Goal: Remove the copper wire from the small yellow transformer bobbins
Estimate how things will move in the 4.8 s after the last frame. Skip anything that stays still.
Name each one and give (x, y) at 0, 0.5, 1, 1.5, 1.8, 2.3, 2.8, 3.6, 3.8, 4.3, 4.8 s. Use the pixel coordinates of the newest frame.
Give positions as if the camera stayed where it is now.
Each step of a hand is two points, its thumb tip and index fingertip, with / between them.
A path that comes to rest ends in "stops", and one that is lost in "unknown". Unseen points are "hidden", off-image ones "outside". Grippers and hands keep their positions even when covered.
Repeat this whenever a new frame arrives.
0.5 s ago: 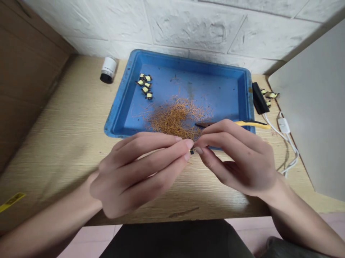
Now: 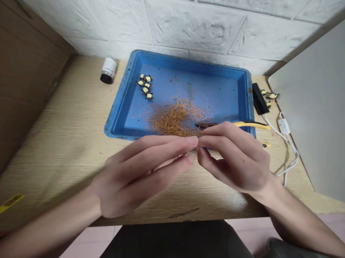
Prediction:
small yellow transformer bobbin: (188, 149) (185, 148) (186, 147) (187, 143) (190, 147) (191, 149) (194, 153) (195, 157) stops
right hand: (196, 151)/(191, 154) (194, 150)/(190, 155) (193, 154)/(199, 163) (190, 151)/(196, 154) (193, 155)/(198, 155) (193, 157)/(197, 156) (191, 165)/(197, 159) (190, 179)/(201, 169) (191, 180)/(202, 171) (192, 179)/(205, 172) (195, 178)/(202, 174)

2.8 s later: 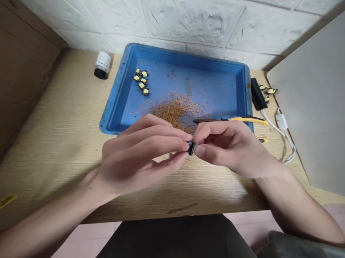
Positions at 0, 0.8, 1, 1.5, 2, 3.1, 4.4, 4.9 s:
small yellow transformer bobbin: (191, 148) (192, 153) (192, 153) (193, 154) (193, 155) (192, 157) (195, 165) (199, 174)
left hand: (186, 147)/(191, 152) (191, 166)/(192, 162) (183, 162)/(187, 161) (183, 162)/(187, 162) (192, 173)/(196, 165) (184, 175)/(189, 166) unknown
right hand: (189, 160)/(195, 155) (188, 174)/(198, 164) (188, 175)/(199, 166) (190, 174)/(202, 167) (192, 174)/(199, 169) (196, 174)/(200, 169) (193, 177)/(197, 173) (198, 179)/(199, 178)

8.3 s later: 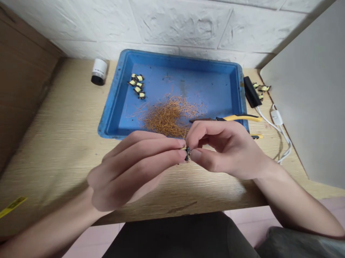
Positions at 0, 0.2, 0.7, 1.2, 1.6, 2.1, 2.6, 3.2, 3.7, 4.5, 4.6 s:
small yellow transformer bobbin: (186, 153) (186, 152) (183, 148) (183, 143) (183, 146) (180, 141) (182, 138) (180, 137) (178, 134) (184, 136) (184, 137)
right hand: (187, 160)/(193, 159) (187, 159)/(192, 156) (183, 157)/(189, 155) (185, 147)/(192, 153) (187, 150)/(194, 156) (189, 139)/(189, 148) (188, 141)/(182, 142) (187, 136)/(190, 140) (185, 137)/(187, 141) (188, 142)/(194, 148) (188, 144)/(193, 149)

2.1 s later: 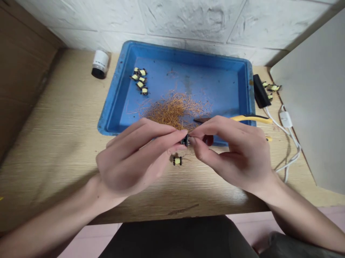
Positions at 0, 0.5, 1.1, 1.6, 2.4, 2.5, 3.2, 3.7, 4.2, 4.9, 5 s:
small yellow transformer bobbin: (185, 140) (186, 138) (185, 137) (182, 133) (189, 136) (189, 137) (189, 142) (187, 138) (188, 141) stops
left hand: (179, 143)/(194, 138) (185, 138)/(188, 134) (185, 139)/(194, 132) (185, 135)/(191, 132) (186, 134)/(190, 139) (186, 134)/(189, 144) (187, 143)/(189, 147) (191, 140)/(190, 137) (191, 140)/(189, 142) (197, 146)/(191, 139) (196, 144)/(191, 140)
right hand: (195, 139)/(194, 148) (193, 141)/(187, 142) (192, 136)/(195, 140) (190, 137)/(193, 141) (193, 142)/(199, 149) (192, 145)/(199, 150) (192, 149)/(198, 154) (193, 147)/(200, 153) (194, 140)/(201, 151) (191, 149)/(199, 157) (192, 150)/(199, 156)

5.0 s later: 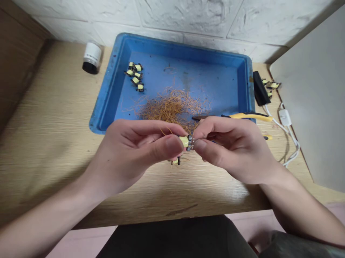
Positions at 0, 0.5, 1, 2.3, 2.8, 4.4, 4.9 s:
small yellow transformer bobbin: (185, 142) (185, 142) (187, 144) (187, 142) (188, 142) (190, 163) (183, 149)
left hand: (195, 144)/(189, 139) (188, 140)/(187, 138) (190, 141)/(191, 143) (183, 139)/(187, 137) (188, 140)/(190, 153) (172, 182)/(194, 164) unknown
right hand: (190, 149)/(198, 156) (190, 152)/(197, 158) (191, 151)/(198, 161) (184, 154)/(194, 157) (185, 158)/(194, 159) (187, 189)/(194, 167) (182, 153)/(187, 161)

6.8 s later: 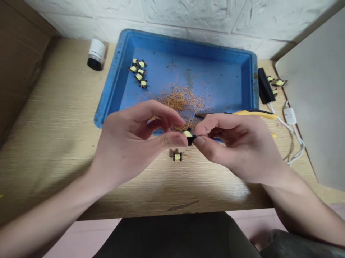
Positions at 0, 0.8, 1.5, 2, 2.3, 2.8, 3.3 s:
small yellow transformer bobbin: (188, 136) (189, 135) (189, 135) (188, 133) (189, 133) (188, 137) (189, 127)
left hand: (189, 136)/(182, 126) (185, 138)/(195, 134) (183, 138)/(194, 136) (183, 134)/(190, 136) (186, 131)/(187, 135) (184, 132)/(185, 136) (185, 144)/(194, 120)
right hand: (192, 145)/(201, 152) (194, 146)/(201, 154) (194, 149)/(201, 154) (196, 138)/(201, 150) (197, 134)/(189, 148) (195, 143)/(182, 142) (196, 124)/(193, 132)

